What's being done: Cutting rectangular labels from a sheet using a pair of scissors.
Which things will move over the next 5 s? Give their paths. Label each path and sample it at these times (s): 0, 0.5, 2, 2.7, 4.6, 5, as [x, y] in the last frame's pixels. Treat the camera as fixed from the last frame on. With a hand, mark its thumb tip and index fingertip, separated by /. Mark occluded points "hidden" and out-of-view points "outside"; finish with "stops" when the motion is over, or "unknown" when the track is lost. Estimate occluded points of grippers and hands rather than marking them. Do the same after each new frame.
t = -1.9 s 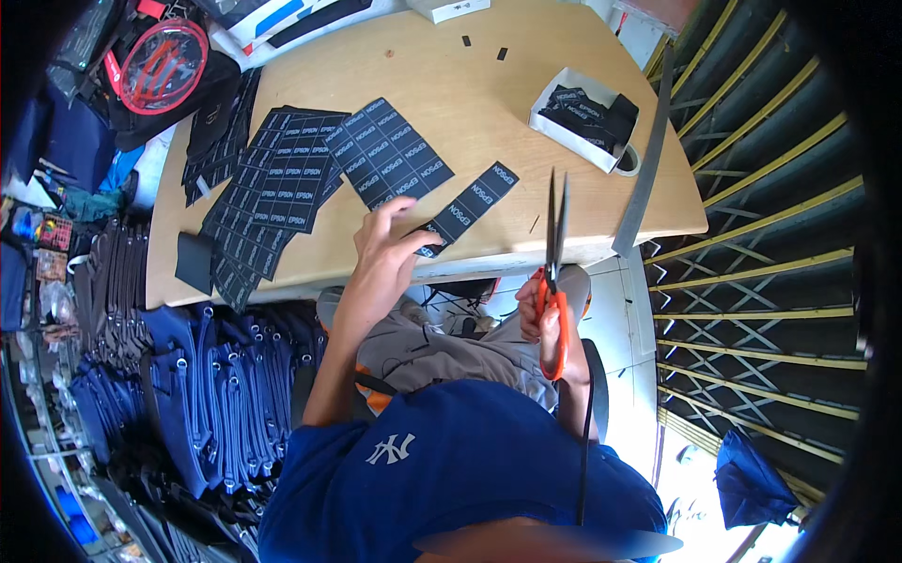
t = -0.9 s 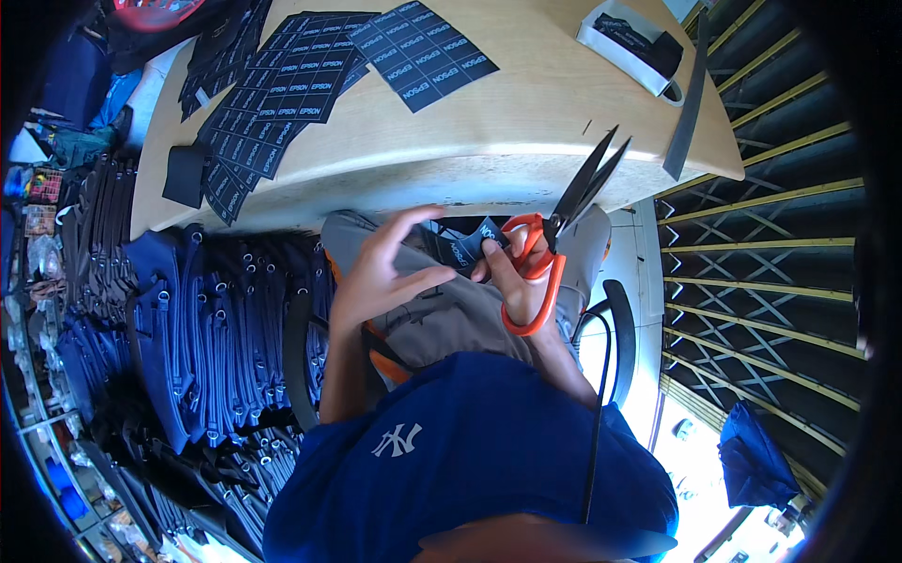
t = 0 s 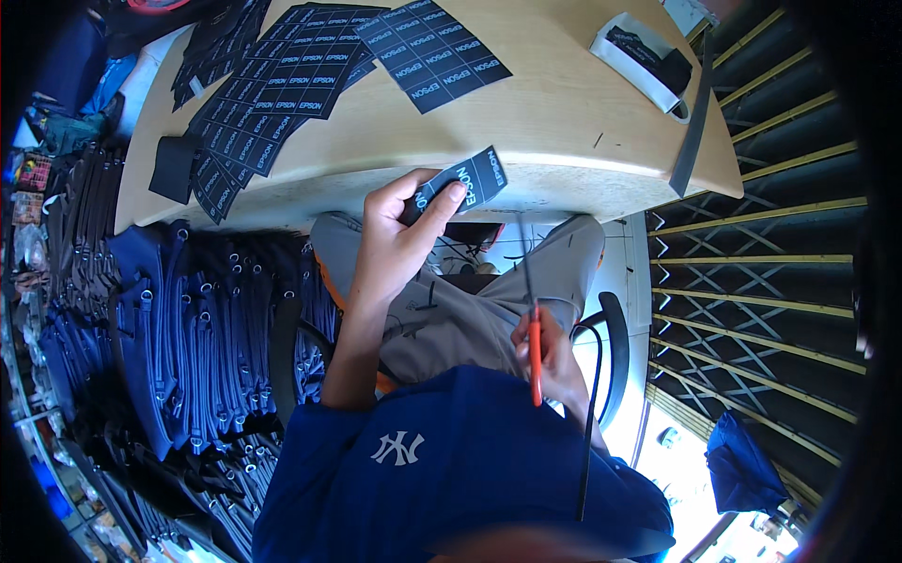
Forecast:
orange-handled scissors: [534, 310] [520, 314] [514, 302] [530, 214] [534, 286] [535, 270]
black EPSON label strip: [455, 189] [481, 212] [483, 220] [490, 104] [506, 160] [512, 177]
left hand: [458, 191]/[460, 190] [484, 211]/[483, 217] [486, 218]/[483, 219] [511, 107]/[505, 112] [504, 155]/[495, 159] [508, 174]/[497, 178]
right hand: [513, 346]/[526, 329] [527, 376]/[503, 345] [512, 334]/[507, 350] [528, 234]/[523, 273] [535, 334]/[513, 312] [539, 315]/[508, 298]

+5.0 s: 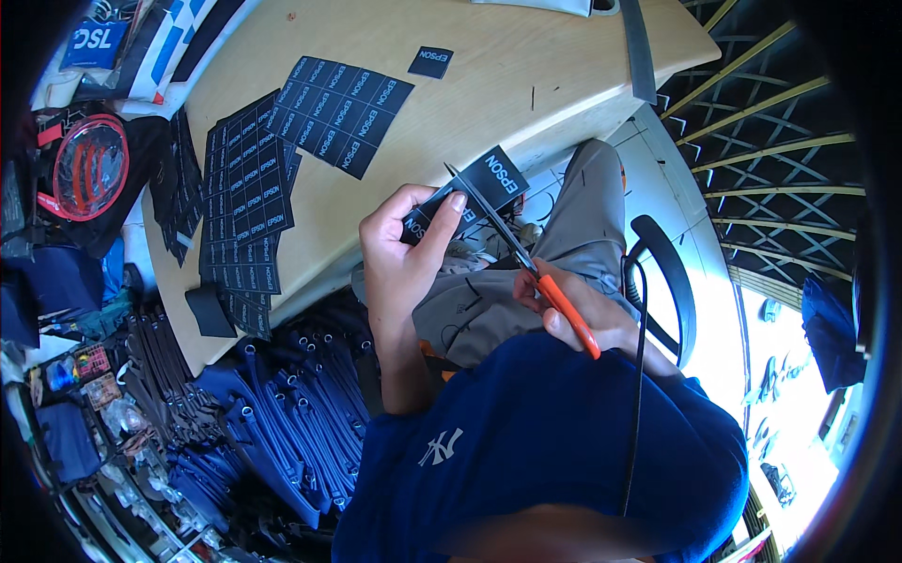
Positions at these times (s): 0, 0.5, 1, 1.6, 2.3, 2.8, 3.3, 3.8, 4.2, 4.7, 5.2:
orange-handled scissors: [531, 267] [532, 270] [531, 271] [528, 271] [471, 153] [515, 160] [547, 148] [539, 214] [531, 253] stops
black EPSON label strip: [462, 197] [464, 200] [465, 201] [461, 198] [362, 109] [464, 203] [467, 205] [406, 167] [443, 173] [454, 182] [465, 191]
left hand: [456, 198]/[450, 204] [460, 201]/[453, 206] [461, 201]/[454, 207] [461, 195]/[455, 202] [386, 92]/[390, 99] [482, 198]/[478, 192] [460, 207]/[456, 205] [400, 166]/[399, 169] [433, 174]/[426, 185] unknown
right hand: [544, 320]/[524, 298] [546, 322]/[525, 299] [539, 311]/[528, 304] [524, 295]/[539, 312] [476, 175]/[502, 227] [482, 208]/[496, 194] [519, 190]/[521, 187] [536, 278]/[529, 239] [551, 311]/[526, 285] [561, 318]/[522, 283] [543, 296]/[527, 289]

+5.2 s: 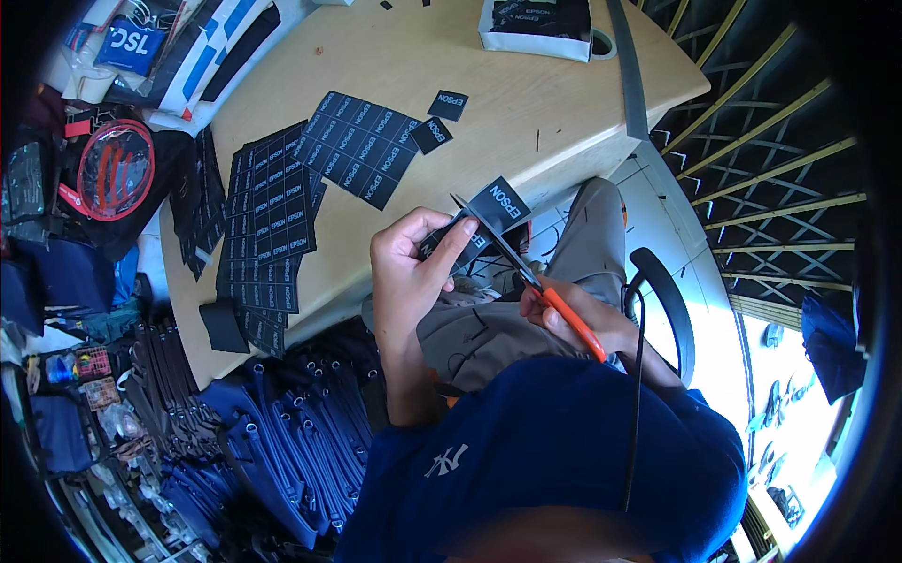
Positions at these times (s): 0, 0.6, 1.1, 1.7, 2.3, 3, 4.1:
orange-handled scissors: [534, 281] [531, 286] [501, 236] [517, 178] [537, 193] [545, 280] [528, 274]
black EPSON label strip: [476, 222] [473, 226] [428, 161] [465, 228] [477, 223] [432, 184] [483, 202]
left hand: [468, 221]/[461, 231] [460, 218]/[459, 229] [422, 160]/[423, 172] [463, 201]/[471, 181] [466, 229]/[454, 209] [418, 196]/[407, 191] [472, 222]/[456, 233]
right hand: [545, 317]/[531, 314] [534, 310]/[544, 326] [495, 250]/[526, 285] [496, 228]/[495, 216] [500, 226]/[513, 215] [543, 338]/[543, 294] [543, 328]/[520, 302]

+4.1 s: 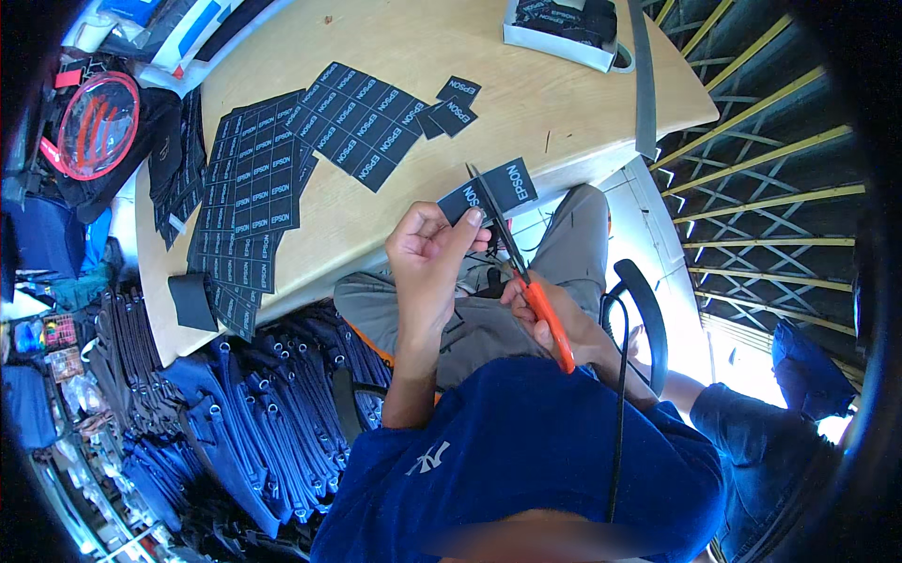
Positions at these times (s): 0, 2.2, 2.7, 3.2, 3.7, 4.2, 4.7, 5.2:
orange-handled scissors: [523, 274] [524, 276] [524, 276] [516, 250] [561, 221] [580, 229] [589, 232] [592, 247]
black EPSON label strip: [488, 196] [483, 191] [476, 190] [446, 165] [441, 124] hidden hidden hidden
bunch of small black EPSON labels: [450, 108] [450, 108] [450, 108] [450, 108] [450, 108] [469, 128] [490, 54] hidden
left hand: [473, 215]/[454, 224] [471, 211]/[452, 221] [469, 210]/[450, 219] [451, 179]/[437, 187] [451, 139]/[425, 111] [476, 152]/[461, 112] [485, 56]/[479, 45] [538, 30]/outside
right hand: [536, 331]/[508, 301] [520, 298]/[523, 316] [520, 296]/[530, 324] [510, 269]/[523, 295] [576, 250]/[553, 270] [595, 254]/[566, 273] [601, 259]/[573, 275] [608, 279]/[572, 288]

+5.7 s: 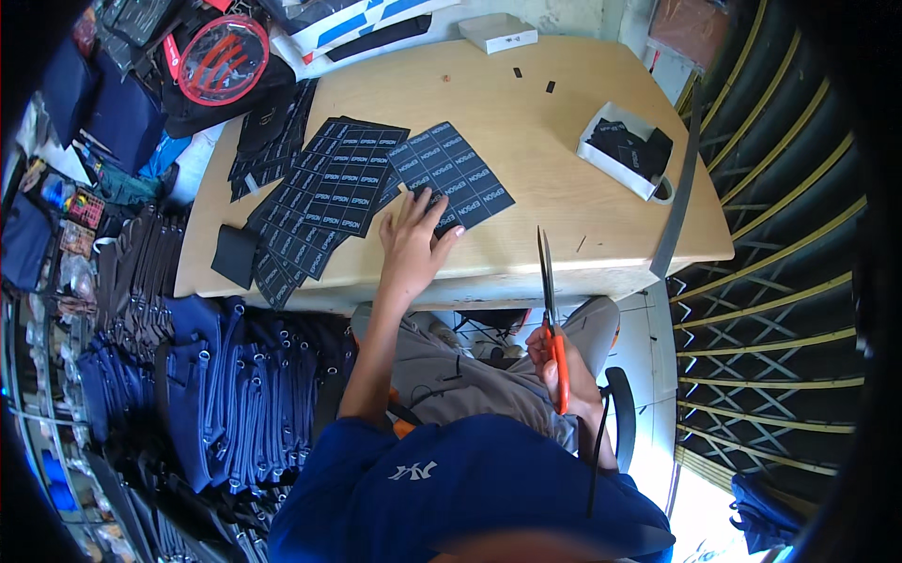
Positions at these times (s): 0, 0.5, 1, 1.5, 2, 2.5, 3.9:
orange-handled scissors: [551, 322] [541, 331] [550, 291] [549, 276] [545, 281] [530, 387] [517, 359]
black EPSON label sheet: [451, 179] [464, 197] [476, 280] [483, 284] [460, 265] [449, 239] [463, 242]
left hand: [462, 232]/[440, 200] [456, 235]/[455, 229] [472, 312]/[476, 305] [484, 325]/[489, 304] [480, 298]/[479, 291] [483, 289]/[485, 287] [495, 307]/[490, 298]
right hand: [548, 363]/[533, 345] [540, 368]/[517, 350] [531, 308]/[522, 317] [514, 301]/[518, 305] [523, 312]/[527, 313] [523, 412]/[517, 401] [521, 382]/[499, 386]

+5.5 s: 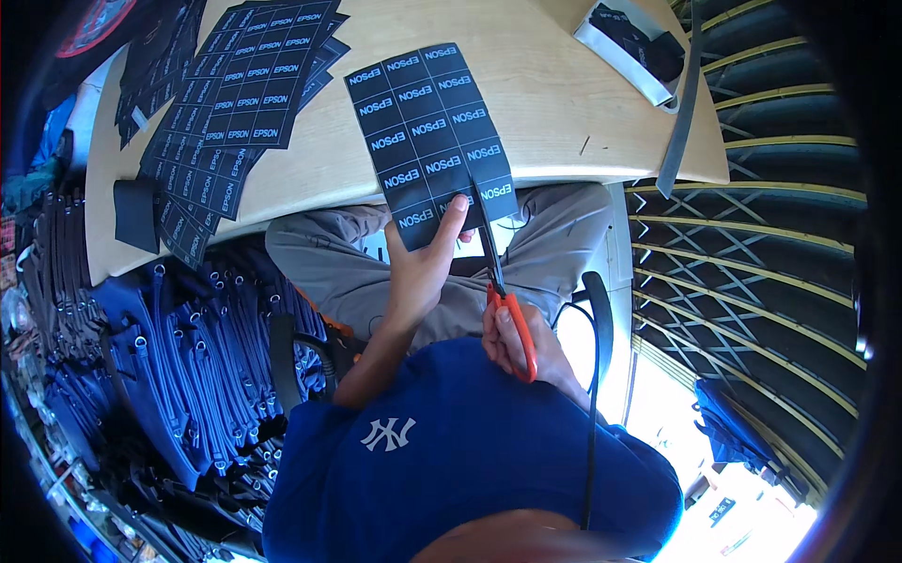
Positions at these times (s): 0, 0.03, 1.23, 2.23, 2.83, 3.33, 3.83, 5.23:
orange-handled scissors: [499, 287] [500, 287] [497, 288] [499, 288] [496, 289] [496, 285] [500, 284] [511, 315]
black EPSON label sheet: [430, 142] [432, 142] [438, 148] [451, 158] [460, 154] [465, 165] [467, 167] [467, 204]
left hand: [464, 200]/[457, 193] [463, 200]/[457, 193] [466, 208]/[456, 199] [472, 213]/[465, 209] [468, 204]/[453, 195] [472, 213]/[459, 206] [469, 218]/[459, 211] [463, 198]/[457, 193]
right hand: [498, 307]/[496, 338] [498, 306]/[495, 337] [494, 304]/[488, 337] [499, 308]/[480, 333] [494, 304]/[485, 338] [493, 312]/[481, 333] [500, 306]/[486, 330] [509, 337]/[505, 349]

